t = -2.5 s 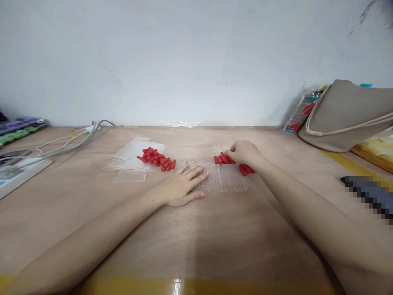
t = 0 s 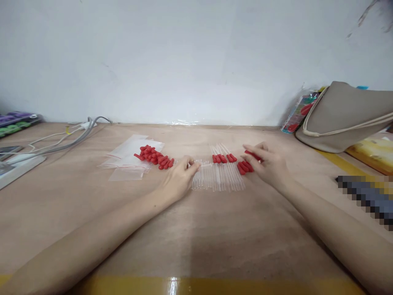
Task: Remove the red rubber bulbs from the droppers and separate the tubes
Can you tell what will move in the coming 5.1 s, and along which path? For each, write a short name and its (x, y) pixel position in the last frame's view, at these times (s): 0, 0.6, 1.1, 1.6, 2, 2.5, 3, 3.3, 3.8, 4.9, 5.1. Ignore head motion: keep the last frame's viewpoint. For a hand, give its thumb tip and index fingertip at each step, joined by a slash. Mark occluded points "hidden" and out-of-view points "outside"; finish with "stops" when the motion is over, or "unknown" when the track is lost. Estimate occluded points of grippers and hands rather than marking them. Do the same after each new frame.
clear dropper tube: (204, 165) (211, 169) hidden hidden hidden hidden hidden hidden hidden hidden hidden
red rubber bulb: hidden (224, 158) (224, 158) (222, 158) (223, 149) (220, 174) hidden hidden hidden (251, 156) (252, 155)
clear dropper tube: hidden (219, 150) (219, 150) (218, 149) (216, 141) (210, 174) (210, 177) (211, 177) (212, 178) (216, 176) hidden
left hand: (197, 170)/(202, 165) (209, 175)/(211, 178) (213, 197)/(219, 173) (210, 193)/(213, 172) (207, 174)/(209, 154) (208, 174)/(211, 172) (206, 179)/(210, 181) (208, 180)/(211, 182) (204, 178)/(208, 179) (217, 185)/(217, 184) (219, 191)/(218, 180)
right hand: (245, 156)/(244, 149) (250, 153)/(251, 153) (243, 149)/(245, 153) (222, 157)/(224, 159) (224, 151)/(227, 157) (216, 177)/(216, 170) (218, 182)/(212, 179) (223, 182)/(214, 180) (231, 183)/(218, 182) (250, 154)/(251, 155) (250, 151)/(251, 155)

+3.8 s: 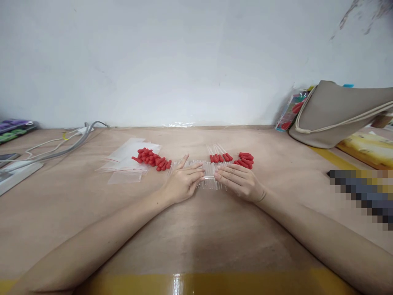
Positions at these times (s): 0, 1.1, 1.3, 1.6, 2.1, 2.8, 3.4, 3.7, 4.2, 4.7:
red rubber bulb: (226, 157) (226, 157) (226, 157) (226, 157) (226, 157) (224, 165) (216, 187) (216, 188) (219, 190) (232, 167)
clear dropper tube: (220, 149) (220, 149) (220, 149) (220, 149) (220, 149) (212, 161) (209, 185) (209, 186) (211, 187) (197, 169)
left hand: (201, 178)/(204, 178) (213, 185)/(214, 183) (215, 190)/(214, 179) (209, 195)/(214, 174) (206, 184)/(211, 174) (203, 168)/(208, 158) (206, 184)/(209, 186) (207, 186)/(210, 186) (205, 188)/(208, 187) (189, 172)/(194, 170)
right hand: (227, 181)/(214, 181) (245, 153)/(246, 154) (245, 150)/(246, 154) (239, 148)/(241, 152) (227, 155)/(228, 154) (222, 167)/(218, 162) (217, 189)/(214, 185) (218, 191)/(213, 186) (223, 191)/(215, 185) (234, 177)/(230, 173)

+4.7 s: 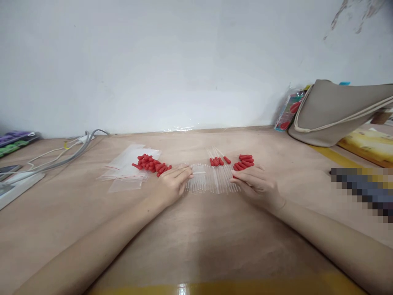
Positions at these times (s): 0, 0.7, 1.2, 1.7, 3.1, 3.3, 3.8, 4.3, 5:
red rubber bulb: (232, 170) (245, 145) (247, 151) (243, 154) stops
clear dropper tube: (198, 173) (208, 173) hidden hidden hidden hidden hidden hidden hidden
red rubber bulb: (227, 160) (227, 160) (227, 160) (227, 160) (216, 189) (216, 190) (218, 192) (234, 168) (251, 143)
clear dropper tube: (220, 152) (220, 152) (220, 152) (220, 152) (210, 187) (210, 189) (211, 190) (212, 194) (212, 170)
left hand: (190, 177)/(195, 174) (203, 177)/(207, 181) (219, 191)/(217, 183) (201, 197)/(203, 191) (206, 187)/(210, 185) (206, 189)/(211, 188) (208, 193)/(211, 189) (201, 195)/(206, 190) (206, 173)/(214, 173)
right hand: (235, 180)/(231, 175) (246, 147)/(249, 147) (244, 149)/(245, 152) (245, 143)/(246, 146) (217, 190)/(214, 186) (219, 193)/(214, 189) (222, 195)/(213, 190) (229, 195)/(220, 192) (252, 146)/(252, 144)

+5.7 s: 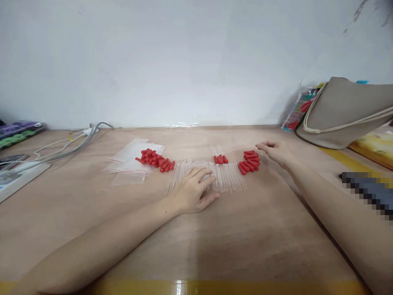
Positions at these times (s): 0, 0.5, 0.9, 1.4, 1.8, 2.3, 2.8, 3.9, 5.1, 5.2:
red rubber bulb: (225, 159) (225, 159) (224, 158) (235, 167) (224, 182) hidden hidden (251, 145) (251, 151) (251, 151)
clear dropper tube: (220, 150) (220, 150) (219, 149) (218, 162) (219, 182) (216, 186) (204, 181) (226, 173) hidden hidden
left hand: (217, 196)/(217, 182) (207, 193)/(210, 183) (206, 192)/(211, 182) (207, 186)/(212, 166) (214, 185)/(219, 176) (214, 187)/(215, 188) (200, 183)/(201, 181) (234, 186)/(227, 186) (202, 192)/(203, 190) (202, 192)/(203, 191)
right hand: (257, 145)/(256, 148) (224, 158)/(227, 159) (221, 156)/(224, 157) (231, 169)/(227, 165) (226, 185)/(221, 182) (223, 190)/(217, 187) (237, 184)/(231, 180) (253, 146)/(253, 144) (221, 157)/(221, 159) (220, 158)/(221, 158)

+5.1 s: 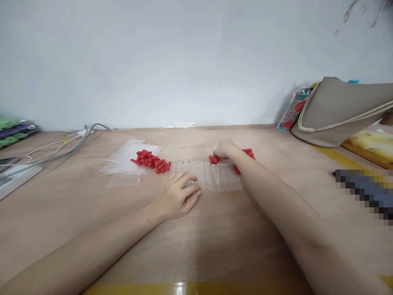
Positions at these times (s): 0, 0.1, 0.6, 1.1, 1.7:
red rubber bulb: (211, 159) (211, 159) (212, 159) (218, 151) (214, 187)
clear dropper tube: hidden hidden (210, 151) (207, 148) (208, 187)
left hand: (198, 192)/(199, 191) (198, 193)/(200, 191) (198, 193)/(202, 189) (197, 190)/(201, 177) (206, 187)/(208, 188)
right hand: (217, 157)/(218, 159) (217, 158)/(218, 158) (218, 160)/(219, 159) (215, 151)/(211, 148) (217, 189)/(213, 185)

